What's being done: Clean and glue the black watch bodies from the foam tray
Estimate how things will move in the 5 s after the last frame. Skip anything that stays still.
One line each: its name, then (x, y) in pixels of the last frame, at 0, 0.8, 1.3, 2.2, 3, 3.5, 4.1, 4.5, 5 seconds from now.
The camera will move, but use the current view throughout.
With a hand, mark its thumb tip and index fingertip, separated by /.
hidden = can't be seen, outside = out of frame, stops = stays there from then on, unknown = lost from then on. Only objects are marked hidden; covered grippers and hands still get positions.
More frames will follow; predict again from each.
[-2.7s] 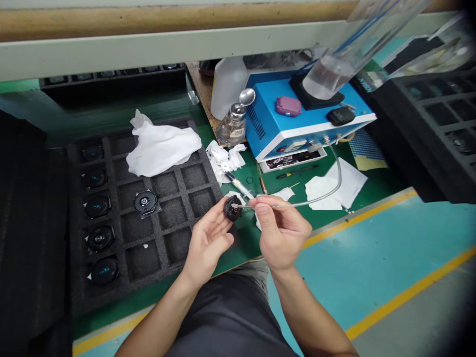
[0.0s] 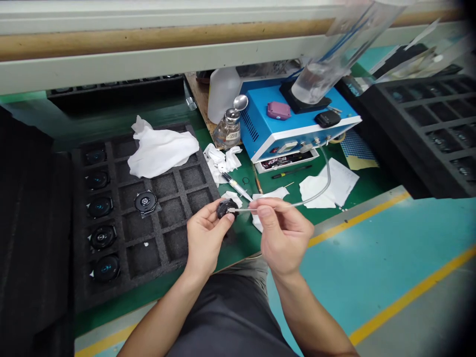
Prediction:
black round watch body: (227, 209) (211, 217) (207, 217) (221, 215) (221, 215) (222, 215) (226, 217) (229, 220) (229, 221)
thin clear hose with nozzle: (303, 203) (306, 171) stops
glue syringe with white plunger: (237, 187) (239, 192) (235, 174) (277, 200) (278, 201) (279, 200) (285, 196) (281, 198) (278, 200)
left hand: (239, 213)/(229, 198) (218, 219)/(204, 205) (215, 219)/(203, 210) (227, 216)/(218, 204) (228, 217)/(219, 205) (228, 216)/(219, 205) (232, 221)/(227, 209) (233, 224)/(230, 212) (233, 225)/(233, 216)
right hand: (260, 207)/(257, 204) (241, 199)/(238, 189) (229, 177)/(231, 169) (329, 174)/(312, 217) (320, 176)/(311, 209) (320, 172)/(313, 208) (356, 165)/(320, 212) (358, 165)/(314, 211) (339, 172)/(313, 212)

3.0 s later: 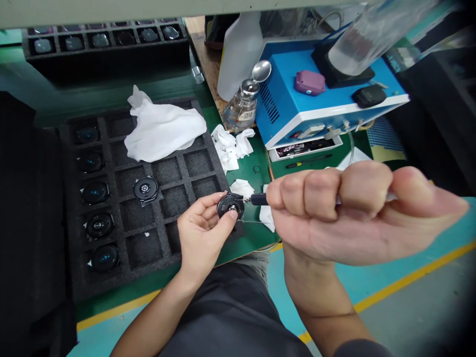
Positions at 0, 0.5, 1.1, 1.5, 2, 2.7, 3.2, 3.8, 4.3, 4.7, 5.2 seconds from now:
black round watch body: (231, 207) (231, 207) (235, 210) (238, 213) stops
glue syringe with white plunger: (324, 198) (324, 198) (339, 192) (332, 193) (327, 196) (313, 199) (318, 197) (321, 194) (323, 194) (332, 192) (314, 195)
left hand: (239, 210)/(227, 196) (239, 209)/(227, 195) (243, 215)/(237, 200) (244, 218)/(240, 204) (243, 218)/(243, 209) stops

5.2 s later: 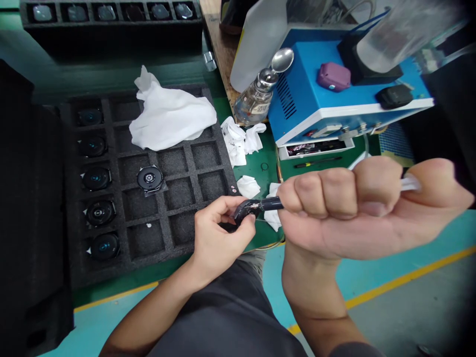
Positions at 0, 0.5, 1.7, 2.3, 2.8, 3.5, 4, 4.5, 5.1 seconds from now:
black round watch body: (247, 211) (245, 209) hidden (220, 228) (201, 198) (222, 194) (255, 192) (257, 188) (257, 188)
thin clear hose with nozzle: (365, 155) (365, 155) (365, 155) (365, 155) (365, 155) (406, 262) (385, 204) (360, 196) (354, 194)
glue syringe with white plunger: (335, 194) (416, 170) outside hidden hidden hidden hidden hidden hidden
right hand: (449, 159)/(370, 209) outside unknown

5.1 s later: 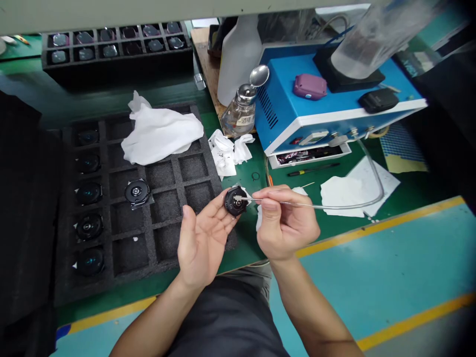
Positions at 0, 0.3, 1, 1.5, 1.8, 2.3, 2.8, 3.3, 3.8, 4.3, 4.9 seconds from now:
thin clear hose with nozzle: (331, 207) (331, 207) (332, 207) (331, 207) (331, 206) (332, 206) (332, 206) (332, 206) (332, 205) (330, 200) (331, 194)
right hand: (263, 200)/(268, 196) (262, 200)/(267, 196) (264, 200)/(268, 199) (263, 199)/(267, 198) (263, 200)/(267, 198) (263, 201)/(267, 198) (263, 200)/(266, 197) (264, 200)/(267, 196) (264, 200)/(269, 196) (259, 197)/(263, 192) (259, 195)/(260, 190)

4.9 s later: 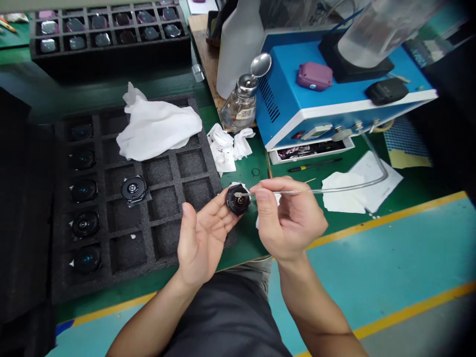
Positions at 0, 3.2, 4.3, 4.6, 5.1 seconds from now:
black round watch body: (238, 199) (227, 210) (235, 203) stops
thin clear hose with nozzle: (333, 190) hidden (347, 187) stops
left hand: (185, 197)/(240, 187) (180, 207)/(232, 193) (183, 198)/(238, 190) stops

